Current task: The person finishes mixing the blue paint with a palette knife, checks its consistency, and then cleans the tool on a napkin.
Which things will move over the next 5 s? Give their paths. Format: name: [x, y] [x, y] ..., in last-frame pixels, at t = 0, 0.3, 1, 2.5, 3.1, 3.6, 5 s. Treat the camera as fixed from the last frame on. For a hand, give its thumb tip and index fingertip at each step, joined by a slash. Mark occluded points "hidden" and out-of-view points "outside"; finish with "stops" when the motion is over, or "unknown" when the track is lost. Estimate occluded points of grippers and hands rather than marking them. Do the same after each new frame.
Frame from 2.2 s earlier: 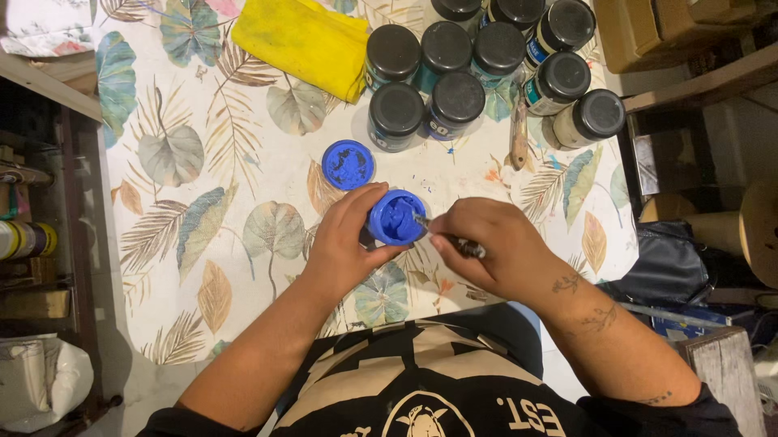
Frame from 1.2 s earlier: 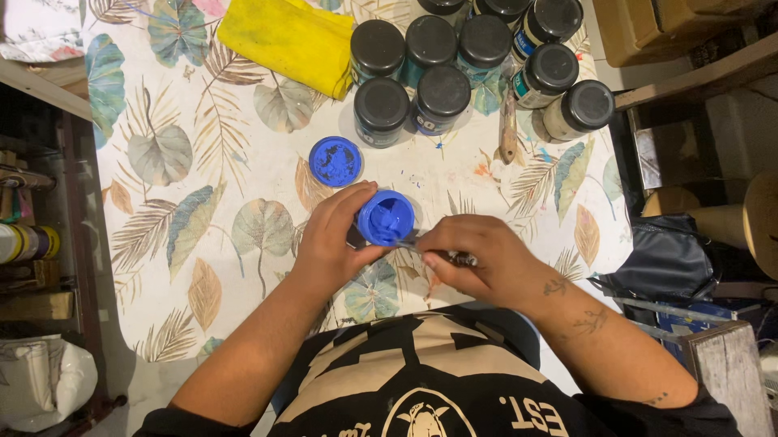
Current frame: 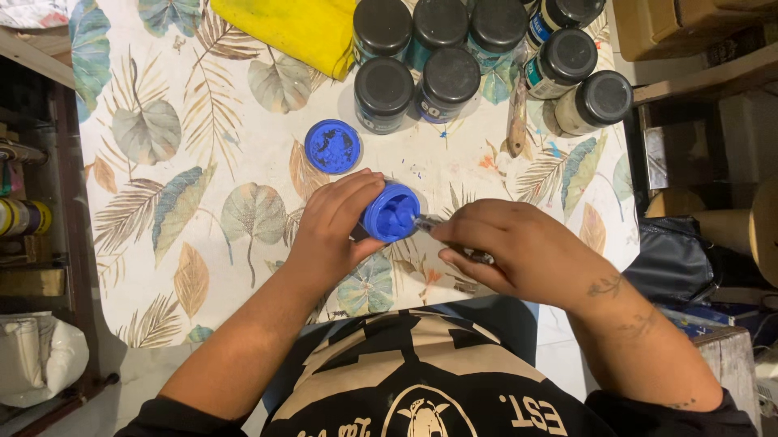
open jar of blue paint: [388, 214] [387, 211] [381, 206] [378, 208] [377, 205] [375, 204] [367, 200]
palette knife with dark handle: [440, 231] [446, 225] [438, 237] [411, 232] [427, 219] [451, 223] [462, 207]
left hand: [398, 237]/[381, 186] [397, 234]/[381, 180] [396, 232]/[372, 175] [394, 233]/[376, 175] [391, 234]/[372, 169] [390, 236]/[368, 170] [382, 229]/[358, 165]
right hand: [446, 260]/[433, 235] [446, 238]/[440, 226] [439, 249]/[424, 242] [433, 242]/[443, 237] [461, 239]/[448, 235] [488, 241]/[473, 237] [488, 213]/[476, 204]

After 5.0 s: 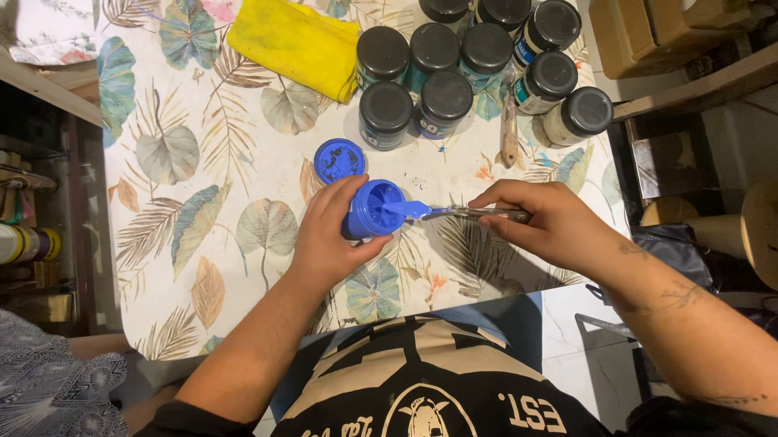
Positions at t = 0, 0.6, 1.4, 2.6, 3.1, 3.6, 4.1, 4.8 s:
open jar of blue paint: [373, 210] [364, 204] [366, 206] [369, 205] [372, 207] [371, 208] [377, 214] [389, 215]
palette knife with dark handle: [462, 212] [479, 217] [460, 229] [431, 232] [415, 237] [423, 225] [432, 212] [409, 231]
left hand: [388, 237]/[365, 177] [379, 233]/[353, 174] [380, 221]/[353, 179] [386, 226]/[357, 180] [386, 227]/[362, 183] [386, 227]/[362, 182] [390, 233]/[365, 187] [401, 234]/[384, 184]
right hand: [486, 217]/[476, 210] [520, 237]/[506, 215] [483, 251]/[490, 228] [439, 253]/[435, 236] [415, 245]/[410, 236] [424, 236]/[420, 225] [431, 220]/[420, 210] [451, 236]/[451, 232]

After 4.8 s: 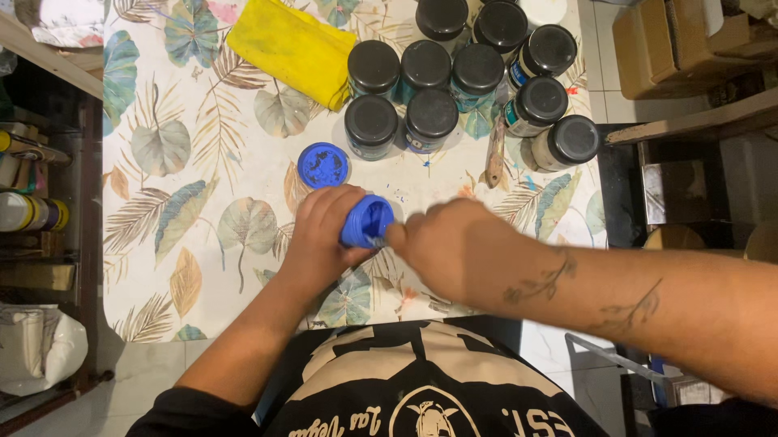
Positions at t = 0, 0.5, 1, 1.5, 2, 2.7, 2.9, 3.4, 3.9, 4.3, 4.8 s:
open jar of blue paint: [366, 223] [364, 220] [360, 219] [358, 220] [352, 223] [324, 241] [316, 241] [325, 237] [324, 227] stops
palette knife with dark handle: [381, 242] [380, 236] [365, 229] [376, 223] [371, 226] [352, 236] [349, 245] [352, 238] [354, 246] [361, 251] [357, 241]
left hand: [379, 243]/[362, 193] [384, 241]/[363, 188] [379, 246]/[358, 190] [377, 249]/[356, 188] [362, 246]/[353, 190] [289, 230]/[341, 213] [290, 205]/[340, 214] [307, 198]/[341, 220] [301, 190]/[349, 224] [301, 189]/[350, 222] [307, 192]/[349, 215]
right hand: [420, 251]/[423, 246] [423, 239]/[432, 242] [426, 247]/[401, 233] [415, 233]/[402, 218] [398, 235]/[401, 250] [366, 270]/[355, 241] [417, 274]/[387, 285] [398, 273]/[366, 267] [383, 297]/[367, 283] [381, 304]/[373, 289] [380, 282]/[371, 271]

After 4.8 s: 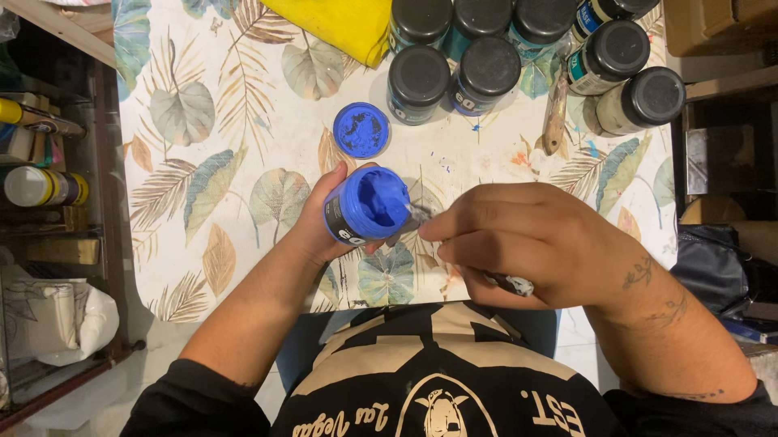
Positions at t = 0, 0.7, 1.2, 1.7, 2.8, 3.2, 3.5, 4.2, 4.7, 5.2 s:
open jar of blue paint: [367, 205] [370, 213] [361, 197] [361, 205] [350, 183] [360, 188] [367, 186] [369, 187] [368, 188] [354, 187]
palette knife with dark handle: [428, 221] [427, 226] [432, 234] [437, 230] [429, 191] [434, 193] [442, 181] [445, 184] [439, 174] [404, 204]
left hand: [345, 163]/[392, 188] [353, 167]/[387, 195] [318, 174]/[368, 166] [317, 189]/[365, 147] [299, 184]/[337, 149] [303, 175]/[351, 156] [316, 178]/[357, 156] [309, 180]/[354, 160] [304, 168]/[361, 154] [325, 157]/[381, 184]
right hand: [454, 268]/[447, 257] [449, 248]/[444, 239] [430, 246]/[434, 230] [432, 229]/[432, 235] [449, 167]/[457, 180] [454, 157]/[460, 185] [500, 131]/[469, 170] [489, 141]/[477, 168] [500, 133]/[470, 162] [414, 232]/[403, 217]

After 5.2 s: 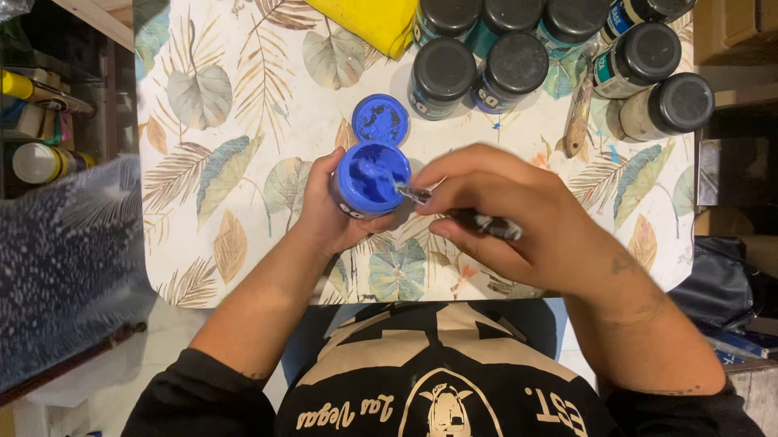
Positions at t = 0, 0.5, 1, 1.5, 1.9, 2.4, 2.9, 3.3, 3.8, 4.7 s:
open jar of blue paint: [370, 181] [373, 182] [402, 189] [392, 196] [387, 198] [388, 195] [389, 193] [389, 193] [389, 197] [394, 200]
palette knife with dark handle: [428, 200] [437, 192] [472, 203] [456, 220] [439, 235] [438, 231] [446, 215] [447, 221] [447, 229] [453, 207]
left hand: [342, 149]/[397, 179] [336, 149]/[382, 156] [396, 226]/[394, 150] [397, 229]/[389, 162] [399, 232]/[391, 157] [398, 234]/[391, 159] [397, 231]/[389, 158] [399, 227]/[388, 157] [392, 224]/[388, 160] [402, 231]/[399, 166]
right hand: [436, 230]/[426, 213] [429, 202]/[429, 191] [472, 181]/[477, 204] [444, 226]/[442, 228] [417, 239]/[425, 249] [415, 235]/[424, 244] [422, 214]/[436, 224] [435, 226]/[438, 234] [450, 239]/[441, 242] [434, 205]/[450, 222]

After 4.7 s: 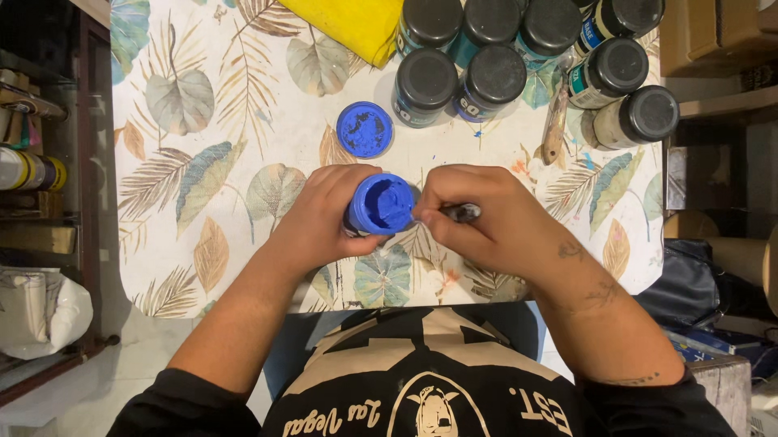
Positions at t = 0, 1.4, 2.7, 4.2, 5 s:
open jar of blue paint: [379, 206] [389, 216] [388, 200] [391, 193] [379, 185]
palette knife with dark handle: [438, 214] [455, 239] [450, 220] [427, 216] [418, 216]
left hand: [388, 237]/[385, 173] [398, 242]/[391, 183] [393, 207]/[377, 166] [396, 201]/[381, 161] [386, 197]/[367, 154]
right hand: [420, 211]/[435, 228] [425, 232]/[448, 254] [469, 235]/[462, 223] [463, 246]/[466, 243] [449, 233]/[437, 223]

